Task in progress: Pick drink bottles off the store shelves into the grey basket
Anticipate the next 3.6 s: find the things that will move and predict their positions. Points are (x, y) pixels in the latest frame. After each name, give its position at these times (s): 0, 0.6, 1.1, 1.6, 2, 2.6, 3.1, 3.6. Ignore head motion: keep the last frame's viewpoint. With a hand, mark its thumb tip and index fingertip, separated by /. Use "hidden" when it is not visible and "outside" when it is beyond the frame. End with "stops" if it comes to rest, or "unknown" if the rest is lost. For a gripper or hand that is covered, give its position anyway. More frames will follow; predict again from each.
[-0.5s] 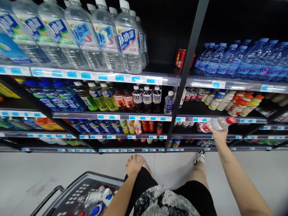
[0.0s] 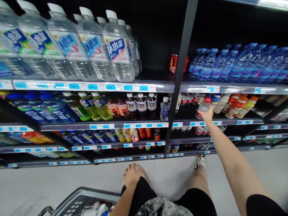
red-capped water bottle with red label: (204, 107) (203, 105) (201, 104) (200, 103) stops
right hand: (198, 110)/(206, 105) (197, 108)/(205, 105) (195, 112)/(196, 111) (193, 112)/(195, 110) (193, 111)/(195, 109) stops

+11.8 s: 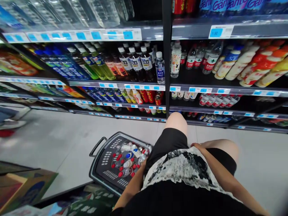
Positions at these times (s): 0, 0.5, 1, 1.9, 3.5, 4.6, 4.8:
red-capped water bottle with red label: hidden hidden hidden (183, 129) (199, 121) (276, 83) (248, 82)
right hand: (190, 148)/(191, 148) (192, 149)/(193, 148) (192, 149)/(192, 148) (195, 139)/(193, 139) (198, 119)/(196, 117) (252, 83)/(284, 76) (234, 84)/(250, 78)

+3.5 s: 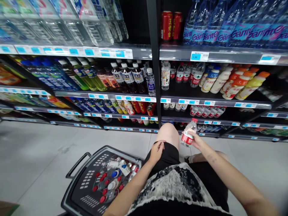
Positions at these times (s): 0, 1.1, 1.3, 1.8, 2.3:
red-capped water bottle with red label: (189, 133) (249, 98) (227, 96) (190, 85) (189, 83)
right hand: (187, 130)/(186, 128) (231, 98)/(254, 92) (216, 98)/(228, 93) (185, 85)/(192, 81) (185, 90)/(191, 86)

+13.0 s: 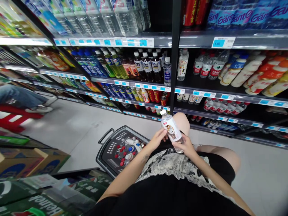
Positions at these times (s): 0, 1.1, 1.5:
white-capped clear bottle with illustrated white label: (171, 130) (186, 134) (187, 87)
left hand: (167, 130)/(170, 133) (193, 138)/(188, 132) (192, 88)/(188, 77)
right hand: (172, 143)/(173, 137) (189, 145)/(190, 138) (202, 138)/(195, 138)

